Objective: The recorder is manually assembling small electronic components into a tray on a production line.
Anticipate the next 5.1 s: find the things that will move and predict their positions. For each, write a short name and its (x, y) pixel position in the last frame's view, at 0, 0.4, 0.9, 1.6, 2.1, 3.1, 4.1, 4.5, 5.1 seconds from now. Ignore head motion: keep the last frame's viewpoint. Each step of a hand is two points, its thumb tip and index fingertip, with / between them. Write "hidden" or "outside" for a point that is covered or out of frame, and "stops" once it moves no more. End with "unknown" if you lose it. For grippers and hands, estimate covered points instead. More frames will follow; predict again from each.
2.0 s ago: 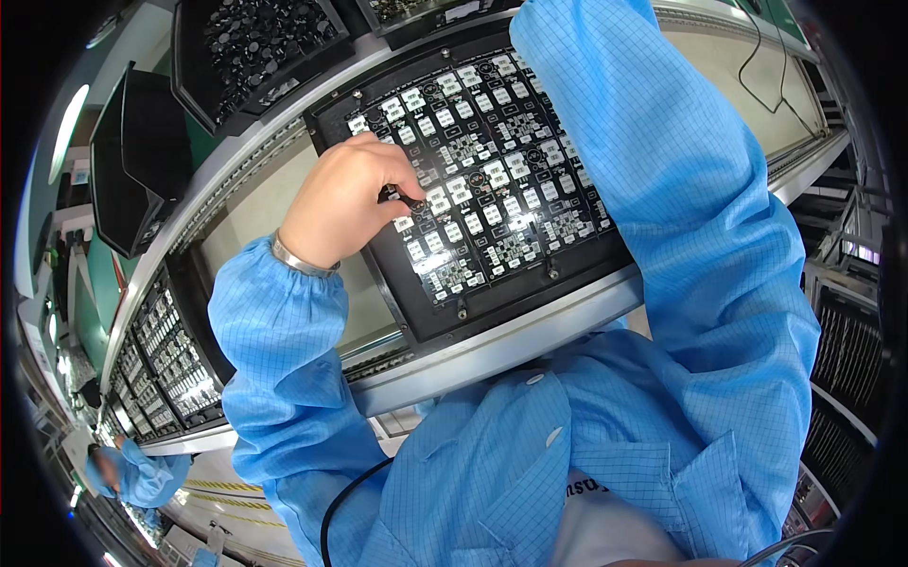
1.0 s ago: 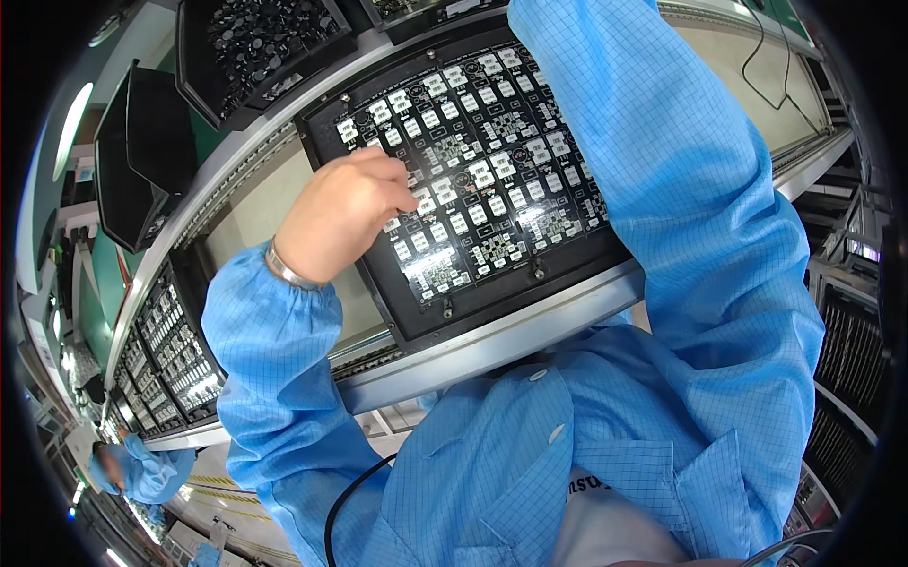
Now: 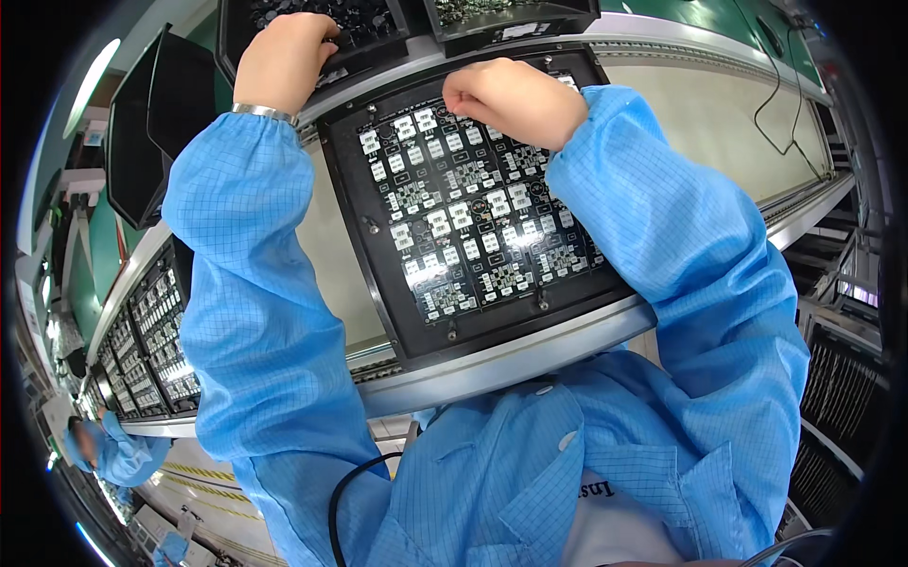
round black component: hidden (325, 20) (384, 110) (427, 112) (434, 110) hidden hidden hidden hidden
round black component: hidden hidden hidden hidden hidden hidden (382, 146) (430, 219) (429, 224)
left hand: (325, 43)/(326, 29) (327, 34)/(325, 17) (376, 118)/(384, 96) (417, 113)/(424, 102) (425, 112)/(431, 100) (383, 32)/(399, 26) (373, 160)/(380, 133) (417, 225)/(427, 207) (410, 227)/(421, 216)
right hand: (458, 110)/(459, 105) (457, 107)/(459, 103) (452, 116)/(455, 109) outside outside (474, 198)/(464, 193) (444, 101)/(447, 86) outside (483, 6)/outside

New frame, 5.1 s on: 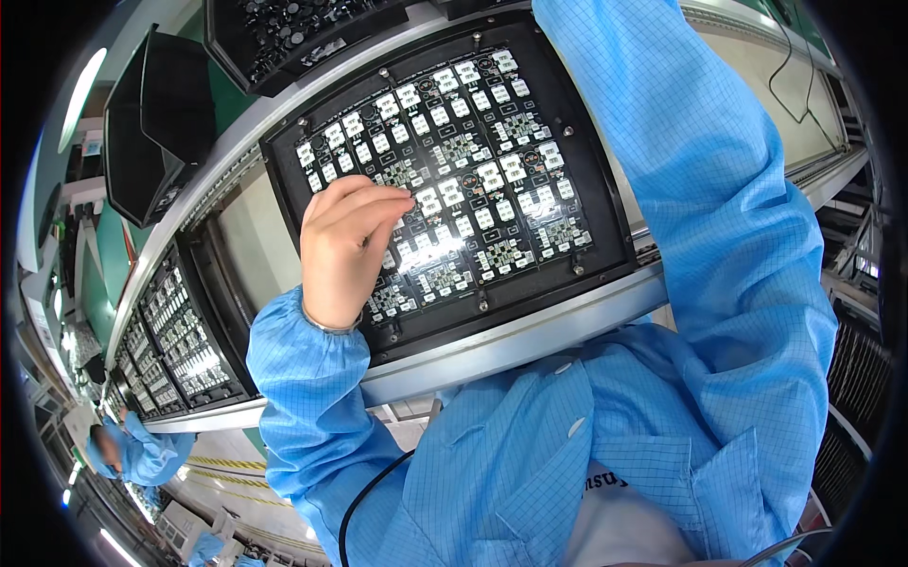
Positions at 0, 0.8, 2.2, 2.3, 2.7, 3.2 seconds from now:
round black component: hidden hidden hidden outside (400, 55) (411, 85)
left hand: (394, 214)/(403, 203) (328, 24)/(351, 1) outside outside (383, 61)/(399, 44) (399, 93)/(408, 74)

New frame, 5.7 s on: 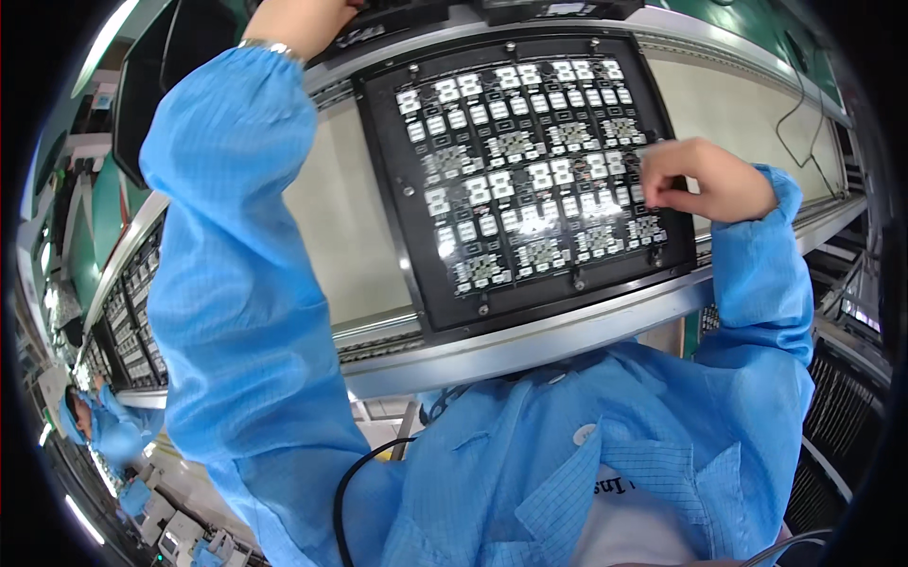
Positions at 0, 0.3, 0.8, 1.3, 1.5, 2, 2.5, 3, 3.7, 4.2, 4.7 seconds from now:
round black component: hidden hidden (376, 124) (421, 145) (445, 156) (475, 182) (481, 183) hidden hidden hidden hidden
left hand: (353, 10)/(354, 5) outside (373, 141)/(384, 112) (401, 158)/(422, 131) (424, 173)/(442, 145) (460, 184)/(476, 173) (466, 184)/(482, 174) (454, 186)/(478, 179) outside (356, 4)/outside outside
right hand: (665, 205)/(659, 204) (602, 170)/(597, 164) (504, 186)/(492, 176) (505, 166)/(486, 133) outside outside outside outside outside outside outside

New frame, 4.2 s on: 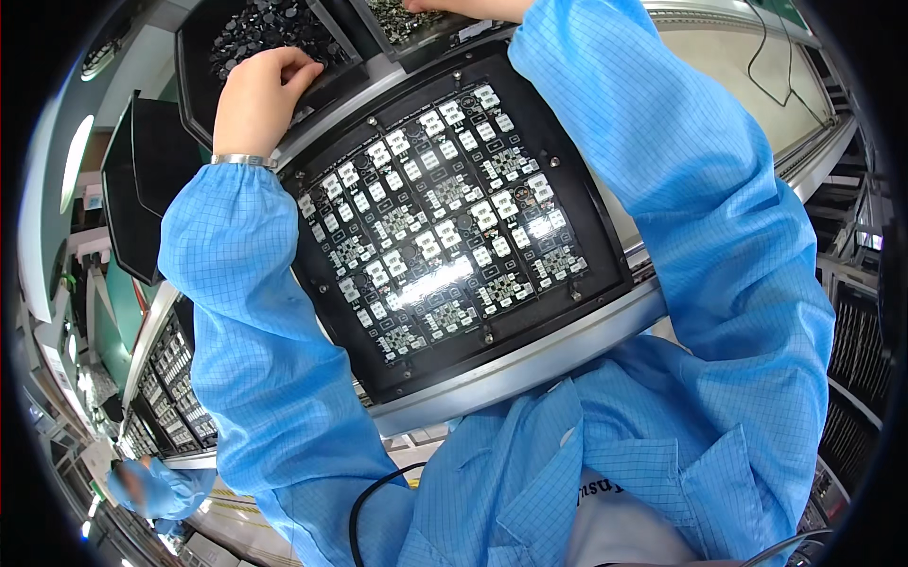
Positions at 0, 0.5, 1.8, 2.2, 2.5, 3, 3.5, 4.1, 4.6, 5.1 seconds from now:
round black component: hidden hidden (432, 84) (435, 94) (436, 93) (436, 103) (460, 101) (457, 110) (447, 116) hidden
left hand: (320, 63)/(316, 58) (351, 43)/(333, 46) (430, 97)/(433, 78) (429, 105)/(432, 85) (432, 104)/(437, 86) (430, 117)/(435, 95) (448, 111)/(469, 88) (432, 120)/(459, 101) (432, 122)/(447, 109) (411, 124)/(440, 111)
right hand: (436, 6)/(428, 4) outside (470, 84)/(448, 69) (468, 89)/(457, 81) (469, 91)/(456, 81) (457, 78)/(437, 65) outside outside outside outside

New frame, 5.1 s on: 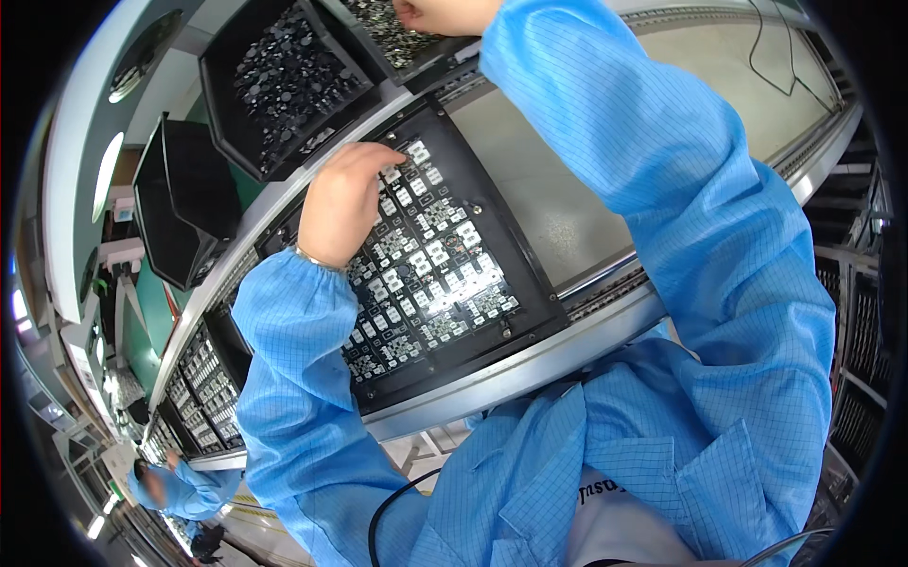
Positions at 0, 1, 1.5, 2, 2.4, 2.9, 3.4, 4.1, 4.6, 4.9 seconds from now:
black tray of circuit boards: (384, 271) (384, 271) (384, 271) (384, 271) (384, 271) (384, 271) (394, 264) (434, 233) (440, 224) (442, 221)
round black component: hidden hidden (389, 217) (418, 223) (447, 235) (447, 237) hidden hidden hidden hidden
bunch of silver metal connectors: hidden hidden hidden hidden hidden hidden hidden (202, 175) (166, 232) (168, 229)
left hand: (369, 173)/(393, 158) (315, 77)/(309, 71) (386, 229)/(390, 202) (416, 237)/(413, 213) (442, 247)/(442, 227) (441, 251)/(441, 229) (382, 257)/(395, 196) (222, 166)/(220, 153) (175, 227)/(172, 212) (153, 243)/(151, 233)
right hand: (423, 19)/(420, 17) (489, 229)/(486, 221) (481, 230)/(483, 222) (483, 232)/(475, 219) (489, 184)/(465, 163) (491, 186)/(468, 166) (531, 260)/(524, 249) (572, 216)/(590, 220) (552, 188)/(582, 201) (545, 195)/(571, 208)

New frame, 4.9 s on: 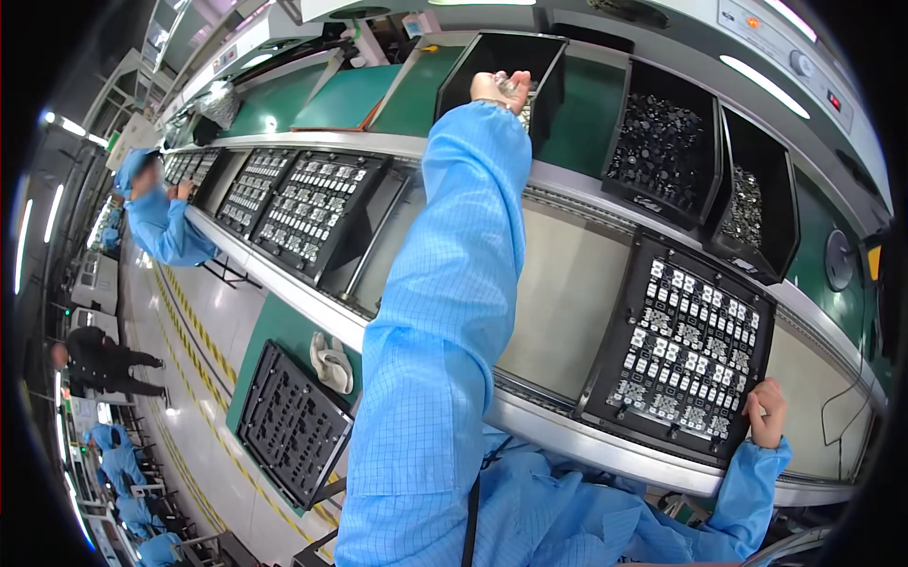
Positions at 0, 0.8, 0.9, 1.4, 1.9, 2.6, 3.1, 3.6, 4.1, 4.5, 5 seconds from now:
bunch of silver metal connectors: (505, 86) (615, 323) (616, 340) (585, 300) (604, 334) (604, 334) (611, 334) (615, 326) (619, 324) (620, 333) (631, 324)
silver metal connector: hidden (641, 308) (644, 327) (716, 313) (687, 273) (672, 275) stops
silver metal connector: hidden hidden hidden hidden hidden hidden hidden hidden hidden (631, 328) (685, 313)
left hand: (484, 75)/(494, 69) (634, 300)/(653, 315) (642, 320)/(654, 339) (601, 281)/(608, 297) (620, 307)/(627, 323) (629, 345)/(636, 358) (634, 350)/(638, 362) (638, 338)/(643, 353) (638, 331)/(648, 344) (633, 321)/(653, 320) (641, 294)/(654, 306)
right hand: (750, 394)/(750, 410) (733, 361)/(737, 347) (679, 360)/(690, 324) (703, 333)/(708, 297) (690, 283)/(687, 269) (683, 290)/(676, 271) (682, 289)/(677, 266) (679, 288)/(675, 266) (679, 286)/(677, 271) (681, 294)/(681, 271) (685, 325)/(684, 307)

